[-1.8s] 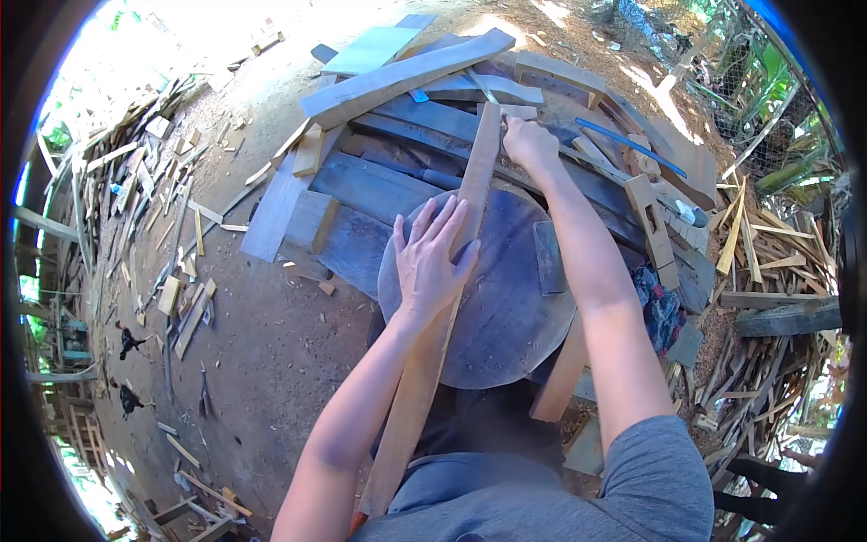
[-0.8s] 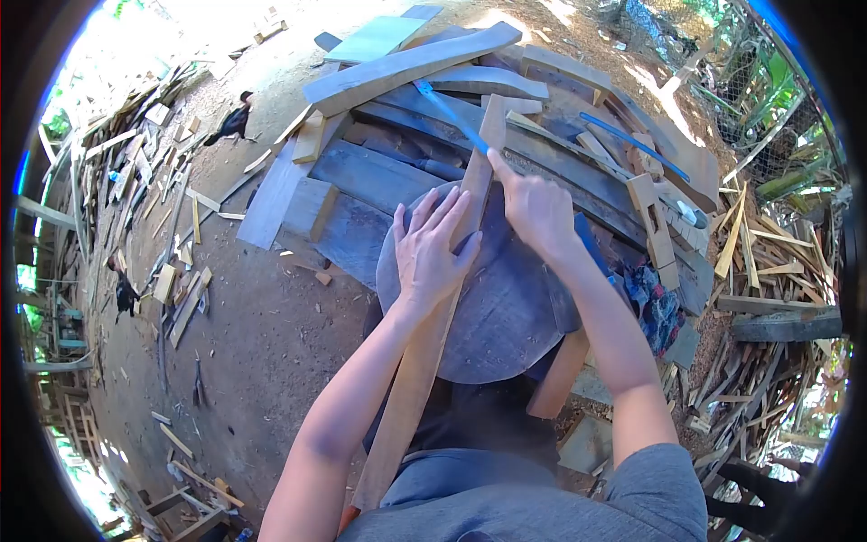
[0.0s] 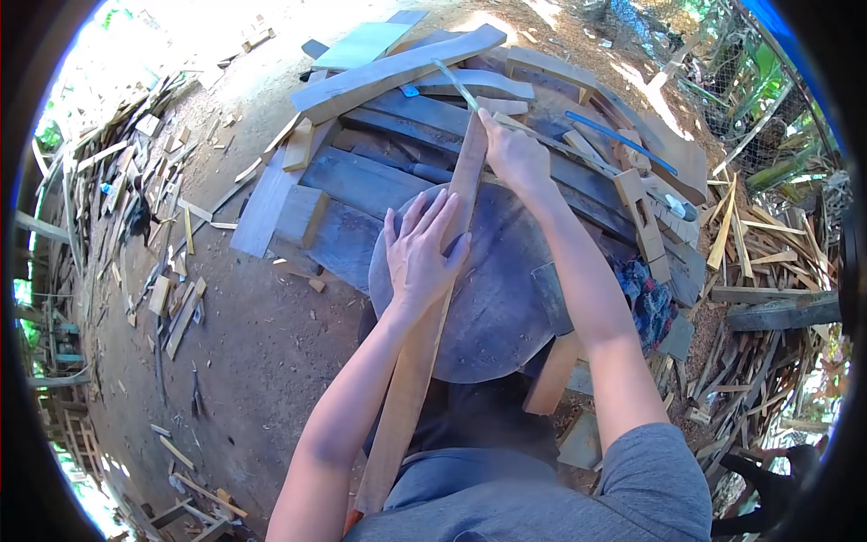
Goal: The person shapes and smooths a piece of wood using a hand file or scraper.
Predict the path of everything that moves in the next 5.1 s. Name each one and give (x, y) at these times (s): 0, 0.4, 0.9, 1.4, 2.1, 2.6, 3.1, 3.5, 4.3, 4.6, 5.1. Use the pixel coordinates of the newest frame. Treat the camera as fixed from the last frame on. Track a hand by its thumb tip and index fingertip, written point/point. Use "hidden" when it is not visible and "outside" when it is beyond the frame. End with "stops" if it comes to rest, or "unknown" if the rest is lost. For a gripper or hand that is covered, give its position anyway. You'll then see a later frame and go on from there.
long tapered wooden plank: (429, 312) (430, 306) (430, 307) (430, 306) (429, 305) (427, 310) (430, 303) (444, 309) (449, 256) (448, 226) (446, 233)
long metal hand file: (467, 98) (468, 91) (469, 90) (472, 88) (534, 122) (486, 192) (511, 176) (561, 191) (517, 175) (522, 175) (515, 183)
right hand: (498, 136)/(483, 111) (493, 123)/(479, 100) (492, 116)/(480, 98) (495, 120)/(484, 98) (541, 149)/(543, 122) (510, 277)/(520, 239) (523, 263)/(534, 224) (552, 252)/(556, 219) (525, 272)/(540, 230) (526, 271)/(545, 230) (523, 271)/(535, 229)

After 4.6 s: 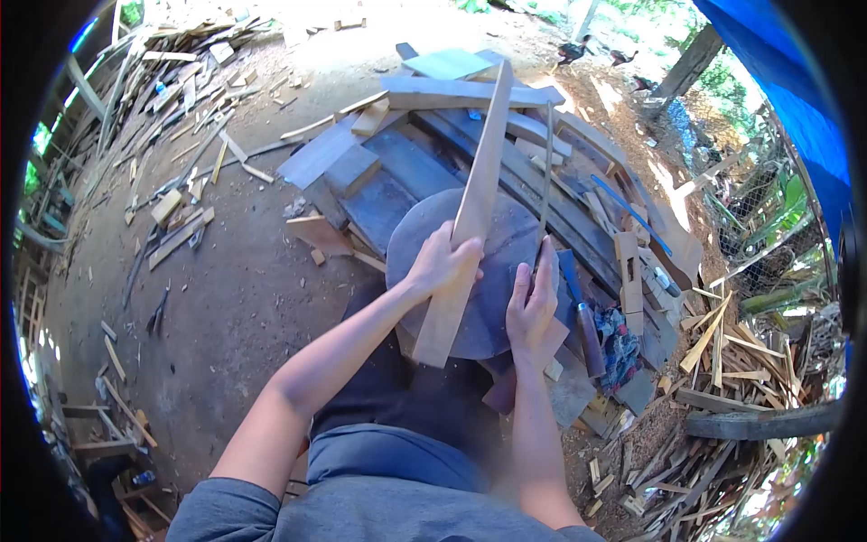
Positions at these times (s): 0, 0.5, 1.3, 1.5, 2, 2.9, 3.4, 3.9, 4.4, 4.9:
long tapered wooden plank: (474, 217) (470, 223) (470, 223) (471, 230) (480, 349) (485, 310) (483, 301) (470, 315) (496, 319) (492, 306)
long metal hand file: (546, 190) (539, 194) (563, 201) (577, 172) (674, 391) (523, 317) (514, 247) (543, 224) (524, 195) (482, 186)
left hand: (480, 239)/(472, 230) (468, 246)/(445, 216) (481, 265)/(466, 225) (431, 310)/(431, 261) (370, 338)/(392, 307) (470, 301)/(474, 254) (488, 253)/(467, 207) (477, 261)/(464, 209) (517, 311)/(519, 285) (538, 325)/(519, 325)
right hand: (526, 265)/(551, 237) (524, 265)/(542, 236) (534, 265)/(561, 243) (559, 253)/(563, 239) (584, 357)/(578, 341) (515, 378)/(519, 372) (513, 324)/(512, 318) (533, 283)/(540, 272) (539, 241)/(546, 223) (515, 235)/(507, 211)

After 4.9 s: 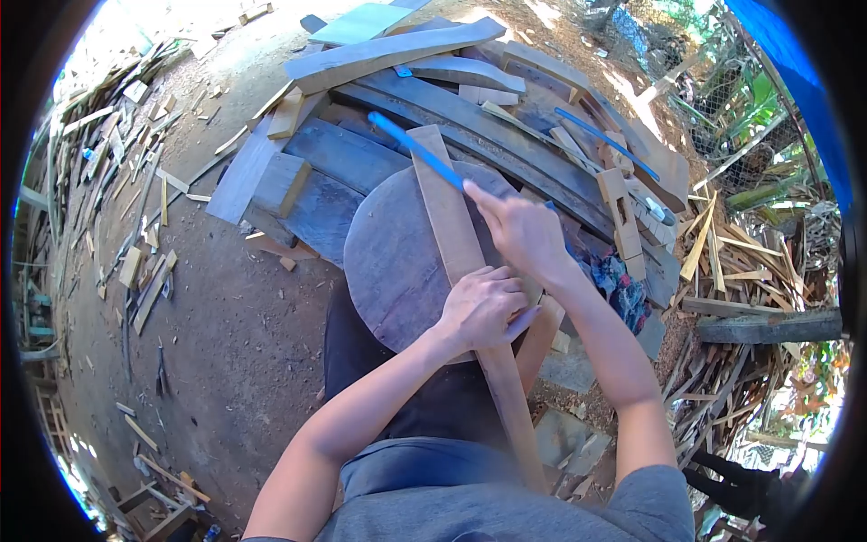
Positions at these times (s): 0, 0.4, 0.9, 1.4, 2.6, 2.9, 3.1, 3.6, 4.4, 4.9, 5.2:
long metal hand file: (431, 160) (422, 167) (409, 166) (407, 165) (406, 137) (412, 164) (402, 146) (400, 172) (407, 142) (411, 134) (411, 136)
right hand: (485, 209)/(468, 182) (471, 219)/(455, 191) (464, 215)/(448, 188) (459, 211)/(442, 185) (451, 178)/(437, 156) (462, 209)/(446, 187) (451, 188)/(438, 164) (456, 205)/(440, 183) (453, 183)/(438, 159) stops

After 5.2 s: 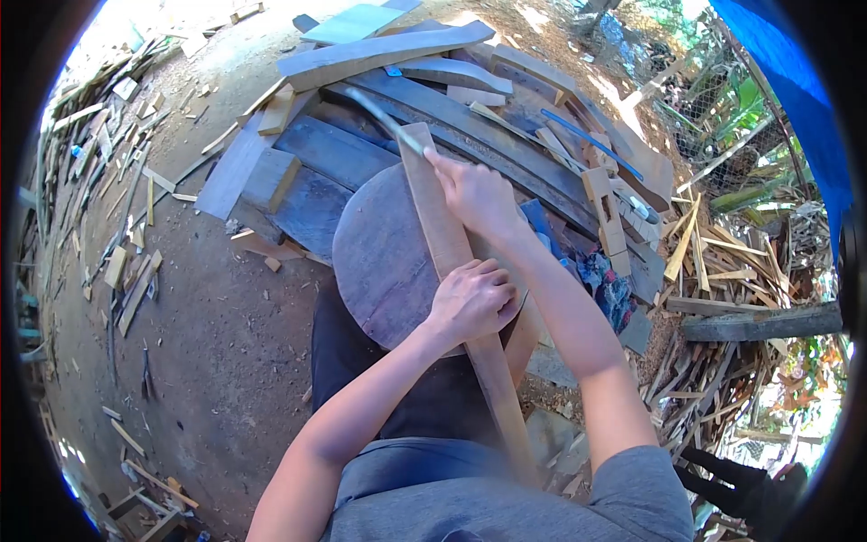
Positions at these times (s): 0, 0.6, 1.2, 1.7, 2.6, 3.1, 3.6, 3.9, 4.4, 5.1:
long metal hand file: (401, 133) (394, 116) (391, 124) (393, 123) (408, 110) (410, 111) (410, 116) (416, 156) (409, 149) (406, 135)
right hand: (441, 174)/(430, 151) (431, 153)/(421, 134) (431, 160)/(420, 141) (430, 161)/(420, 140) (444, 155)/(434, 135) (444, 157)/(436, 136) (444, 162)/(436, 140) (461, 210)/(451, 190) (455, 202)/(444, 178) (453, 183)/(442, 161)

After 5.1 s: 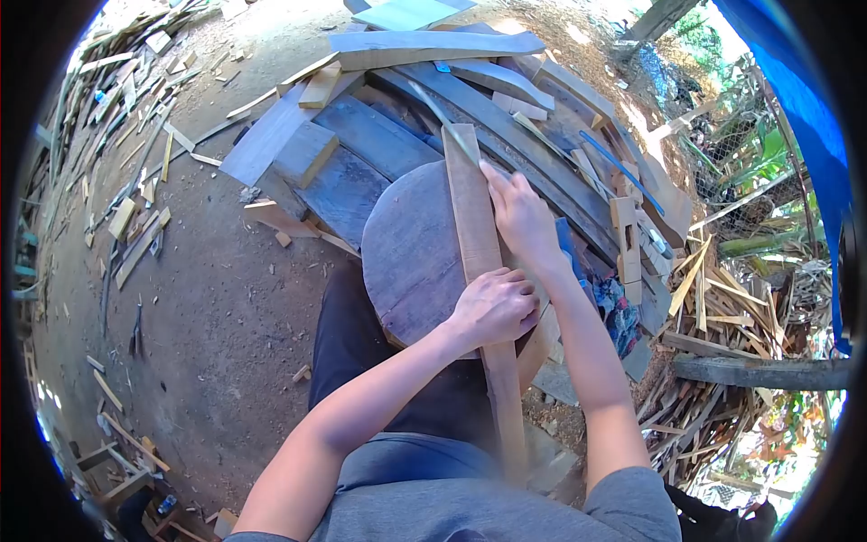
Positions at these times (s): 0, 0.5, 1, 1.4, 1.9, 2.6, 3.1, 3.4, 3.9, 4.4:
long metal hand file: (454, 134) (453, 135) (452, 134) (457, 149) (458, 150) (463, 117) (492, 145) (454, 179) (446, 158) (441, 150)
right hand: (492, 189)/(485, 166) (486, 191)/(478, 167) (487, 196)/(478, 172) (492, 204)/(481, 180) (493, 204)/(485, 178) (491, 167)/(485, 145) (520, 192)/(516, 166) (503, 228)/(486, 196) (498, 216)/(481, 188) (492, 200)/(477, 175)

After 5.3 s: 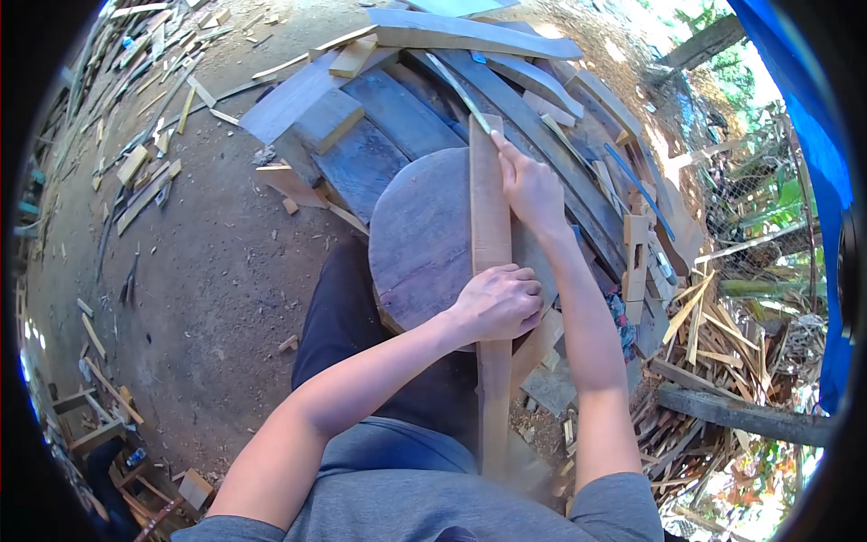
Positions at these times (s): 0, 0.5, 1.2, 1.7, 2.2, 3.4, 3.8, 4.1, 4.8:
long metal hand file: (470, 104) (463, 148) (471, 106) (475, 96) (477, 96) (486, 112) (491, 101) (524, 168) (534, 127)
right hand: (506, 162)/(498, 135) (514, 192)/(504, 166) (506, 164)/(499, 135) (505, 150)/(499, 126) (506, 148)/(501, 124) (516, 169)/(510, 147) (517, 152)/(512, 131) (546, 217)/(544, 191) (545, 170)/(541, 145)

